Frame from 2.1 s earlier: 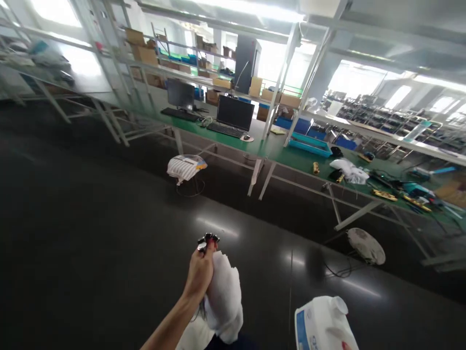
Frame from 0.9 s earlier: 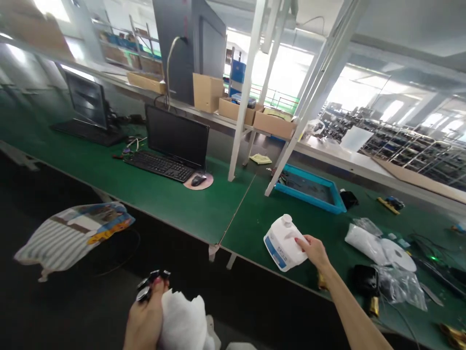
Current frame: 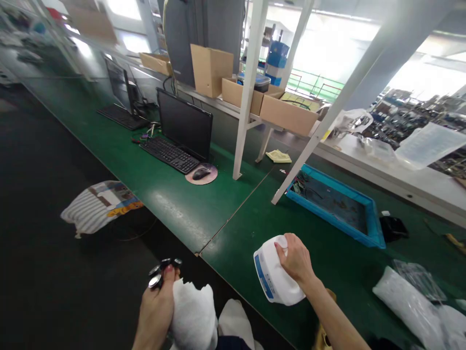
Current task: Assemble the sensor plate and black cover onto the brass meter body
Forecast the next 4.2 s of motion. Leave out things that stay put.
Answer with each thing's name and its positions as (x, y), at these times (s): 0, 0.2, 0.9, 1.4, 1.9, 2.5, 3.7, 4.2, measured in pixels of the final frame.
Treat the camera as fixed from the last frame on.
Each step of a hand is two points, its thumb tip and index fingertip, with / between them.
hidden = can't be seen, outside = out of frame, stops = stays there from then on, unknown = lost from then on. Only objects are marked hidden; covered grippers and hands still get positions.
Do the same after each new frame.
white plastic jug with blue label: (277, 272) (277, 272) (277, 272) (277, 272) (277, 272) (277, 272) (292, 316) (319, 336)
small white jug cap: (282, 243) (282, 246) (283, 244) (283, 244) (285, 241) (298, 260) stops
white cleaning cloth: (194, 315) (193, 319) (196, 317) (215, 298) (230, 288) (231, 284) (217, 277) (222, 275)
bunch of round sensors with grey wires: (165, 271) (162, 275) (168, 265) (202, 246) (215, 241) (215, 240) (251, 241) (263, 253)
left hand: (175, 268)/(178, 275) (174, 270)/(178, 276) (178, 261)/(184, 266) (206, 242)/(212, 252) (219, 238)/(223, 247) (219, 238)/(223, 247) (252, 246)/(256, 248) (260, 259)/(265, 258)
right hand: (279, 243)/(282, 241) (277, 244)/(281, 236) (281, 249)/(280, 236) (281, 247)/(277, 239) (281, 248)/(280, 237) (299, 257)/(299, 254) (279, 290)/(273, 278) (272, 279)/(263, 270)

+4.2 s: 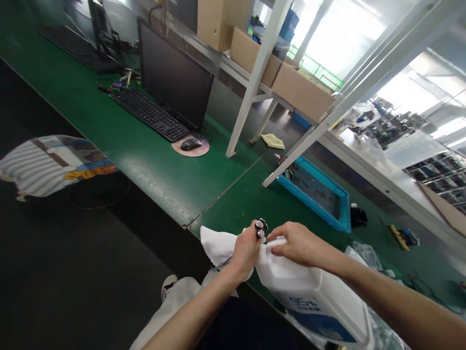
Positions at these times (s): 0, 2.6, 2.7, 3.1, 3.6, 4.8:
white plastic jug with blue label: (313, 297) (271, 210) stops
white cleaning cloth: (219, 247) (252, 252) (252, 257) (254, 245) (249, 243) (257, 240)
bunch of round sensors with grey wires: (261, 229) hidden hidden (219, 241) (210, 249) (231, 264)
right hand: (275, 251)/(265, 244) (246, 250)/(246, 230) (247, 246)/(246, 238) (253, 243)/(247, 227) (251, 253)/(237, 241) (261, 251)/(245, 244)

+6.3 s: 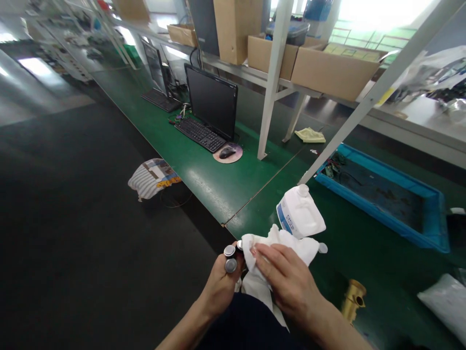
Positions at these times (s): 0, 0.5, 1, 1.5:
small white jug cap: (323, 248) (323, 248) (324, 246) (321, 200)
white cleaning cloth: (273, 256) (258, 249) (250, 253) (257, 261)
bunch of round sensors with grey wires: (233, 256) (229, 237) (236, 233) (241, 240)
left hand: (246, 254)/(245, 264) (241, 233)/(243, 242) (244, 230)/(243, 231) (249, 235)/(251, 236)
right hand: (280, 262)/(260, 246) (275, 245)/(273, 228) (329, 252)/(327, 240) (324, 206)/(323, 194)

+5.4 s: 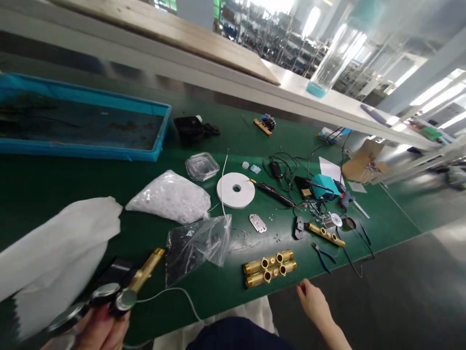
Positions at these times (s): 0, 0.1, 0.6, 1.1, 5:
bunch of round sensors with grey wires: hidden hidden hidden (280, 315) (363, 263)
oval metal sensor plate with holes: (258, 223) (258, 223) (258, 223) (258, 223) (267, 236)

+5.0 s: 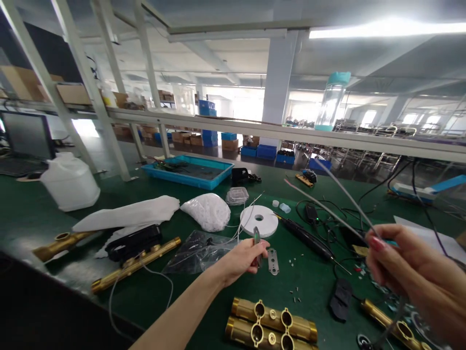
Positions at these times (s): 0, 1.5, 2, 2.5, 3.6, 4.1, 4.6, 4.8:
bunch of round sensors with grey wires: (382, 282) hidden (240, 209) (213, 297) (227, 304) (268, 295) (259, 322) (258, 316)
oval metal sensor plate with holes: (257, 240) (257, 235) (228, 206) (174, 169) (238, 183) (280, 197) (265, 308) (259, 309)
left hand: (269, 244)/(270, 250) (258, 243)/(264, 227) (213, 204)/(243, 199) (163, 163)/(163, 155) (222, 172)/(230, 177) (273, 169)/(285, 193) (310, 224)/(315, 242) (285, 198)/(301, 214)

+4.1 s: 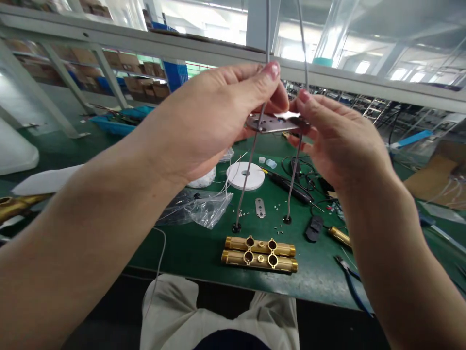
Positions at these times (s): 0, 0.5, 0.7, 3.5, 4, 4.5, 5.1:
bunch of round sensors with grey wires: (262, 224) (254, 244) (253, 239) (260, 257) stops
oval metal sensor plate with holes: (277, 123) (259, 233) (254, 235) (260, 257) stops
black electric screwdriver: (290, 188) (290, 188) (290, 188) (290, 188) (290, 188) (287, 164) (344, 155)
left hand: (272, 68)/(287, 107) (310, 152)/(314, 170) (283, 124)/(305, 137) (236, 263)/(243, 250) (235, 260)/(248, 245) (235, 237)/(247, 233) (275, 225)/(278, 223)
right hand: (303, 92)/(290, 108) (360, 50)/(329, 70) (385, 129)/(369, 118) (269, 264)/(265, 247) (291, 208)/(282, 202) (287, 179)/(287, 172) (337, 147)/(345, 145)

